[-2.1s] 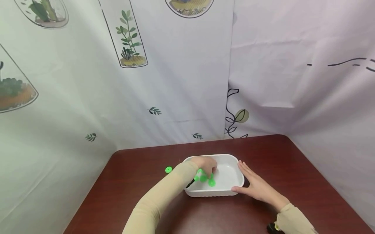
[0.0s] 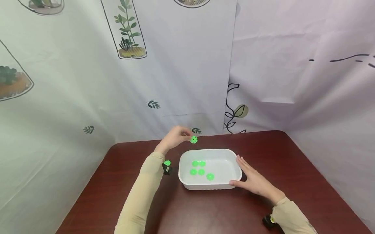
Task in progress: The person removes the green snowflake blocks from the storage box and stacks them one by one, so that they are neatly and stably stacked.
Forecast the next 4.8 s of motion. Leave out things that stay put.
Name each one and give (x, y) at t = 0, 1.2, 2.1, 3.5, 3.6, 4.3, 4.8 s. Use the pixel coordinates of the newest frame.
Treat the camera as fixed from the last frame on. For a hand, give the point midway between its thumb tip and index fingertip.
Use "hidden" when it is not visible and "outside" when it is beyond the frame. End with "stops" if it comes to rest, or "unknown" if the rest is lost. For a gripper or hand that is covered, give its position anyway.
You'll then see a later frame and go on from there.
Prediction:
green snowflake block: (194, 140) (166, 160) stops
left hand: (190, 138) (160, 159) (161, 161) (169, 147) (173, 145) (202, 144) (212, 162)

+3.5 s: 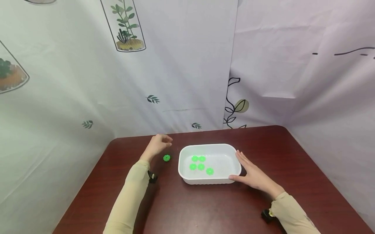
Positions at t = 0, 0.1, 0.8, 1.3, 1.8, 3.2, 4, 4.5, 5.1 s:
green snowflake block: (210, 172) (210, 172) (210, 172) (210, 172) (210, 172) (211, 168) (212, 141) (198, 133) (167, 130)
left hand: (169, 143) (173, 141) (202, 140) (212, 158) (212, 168) (208, 171) (208, 141) (194, 133) (161, 131)

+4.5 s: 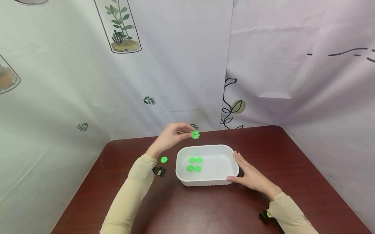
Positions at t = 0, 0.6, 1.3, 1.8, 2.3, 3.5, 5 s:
green snowflake block: (195, 135) (163, 132) (162, 154) (163, 158) stops
left hand: (191, 134) (158, 133) (157, 153) (158, 157) (157, 156) (182, 150) (199, 163)

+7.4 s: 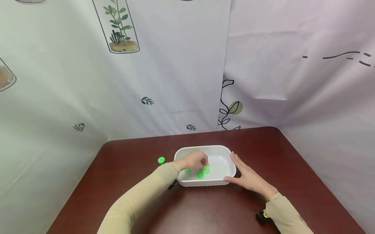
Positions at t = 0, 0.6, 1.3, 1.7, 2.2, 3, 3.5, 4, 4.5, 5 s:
green snowflake block: (206, 170) (206, 165) (183, 146) (166, 145) (160, 156) (161, 158) stops
left hand: (203, 169) (203, 162) (179, 144) (162, 144) (156, 154) (156, 157) (156, 157) (157, 158) (156, 155) (168, 144)

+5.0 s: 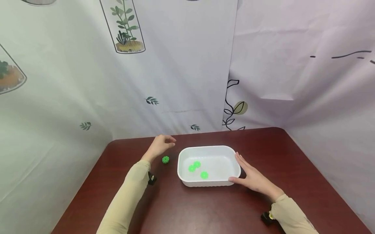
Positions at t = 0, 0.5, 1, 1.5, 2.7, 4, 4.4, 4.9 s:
left hand: (172, 144) (189, 147) (198, 160) (197, 166) (196, 170) (197, 169) (197, 168) (198, 165)

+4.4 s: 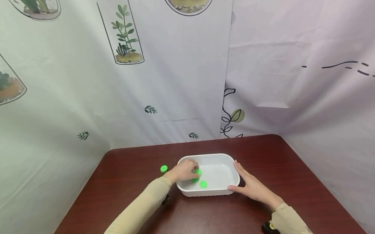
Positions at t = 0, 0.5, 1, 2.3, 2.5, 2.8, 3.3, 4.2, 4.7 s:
green snowflake block: (199, 172) (199, 170) (186, 156) (163, 162) (164, 164) stops
left hand: (196, 176) (196, 172) (184, 158) (160, 164) (161, 166) (161, 166) (162, 167) stops

